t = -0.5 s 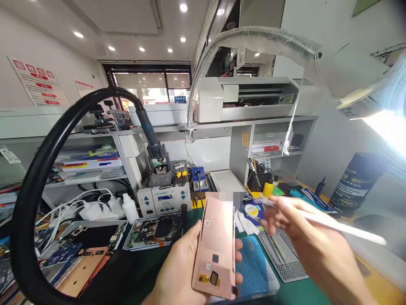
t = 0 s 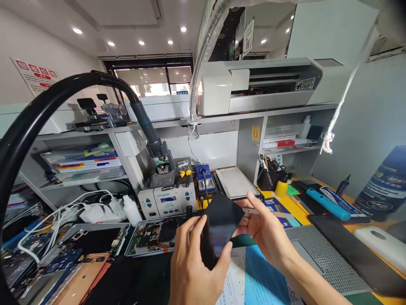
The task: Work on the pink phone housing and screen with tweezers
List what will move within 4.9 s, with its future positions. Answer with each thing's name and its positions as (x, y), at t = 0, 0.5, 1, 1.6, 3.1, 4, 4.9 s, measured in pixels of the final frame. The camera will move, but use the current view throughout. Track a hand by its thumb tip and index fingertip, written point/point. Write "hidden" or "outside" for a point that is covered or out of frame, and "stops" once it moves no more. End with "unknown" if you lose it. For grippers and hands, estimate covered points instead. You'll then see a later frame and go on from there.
pink-backed phone screen: (221, 224) (216, 235) (185, 257) (185, 260) (197, 220) (199, 215) (202, 243)
metal tweezers: (255, 212) (260, 218) (265, 230) (253, 239) (249, 232) (248, 264) (278, 234)
left hand: (223, 241)/(207, 215) (206, 226)/(203, 220) (193, 234)/(211, 238) (203, 240)/(213, 247) (190, 220)/(191, 215) (207, 227)/(188, 207) (189, 226)/(218, 235)
right hand: (244, 193)/(231, 208) (228, 211)/(235, 225) (233, 215)/(232, 230) (227, 228)/(223, 225) (222, 222)/(218, 234) (218, 245)/(220, 253) unknown

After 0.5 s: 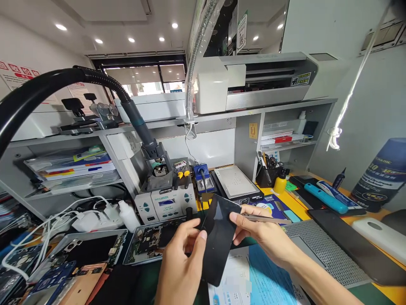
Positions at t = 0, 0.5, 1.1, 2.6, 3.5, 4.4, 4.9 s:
pink-backed phone screen: (219, 239) (188, 265) (188, 269) (199, 224) (201, 218) (205, 248) (209, 251)
metal tweezers: (263, 219) (269, 231) (257, 241) (253, 234) (254, 267) (283, 235) (299, 217)
left hand: (208, 230)/(204, 223) (195, 240)/(214, 242) (207, 246)/(217, 253) (192, 225)/(192, 218) (209, 231)/(189, 211) (190, 231)/(222, 239) (195, 226)/(232, 238)
right hand: (230, 213)/(238, 227) (236, 217)/(235, 232) (230, 231)/(226, 227) (224, 224)/(221, 237) (221, 249)/(224, 257) unknown

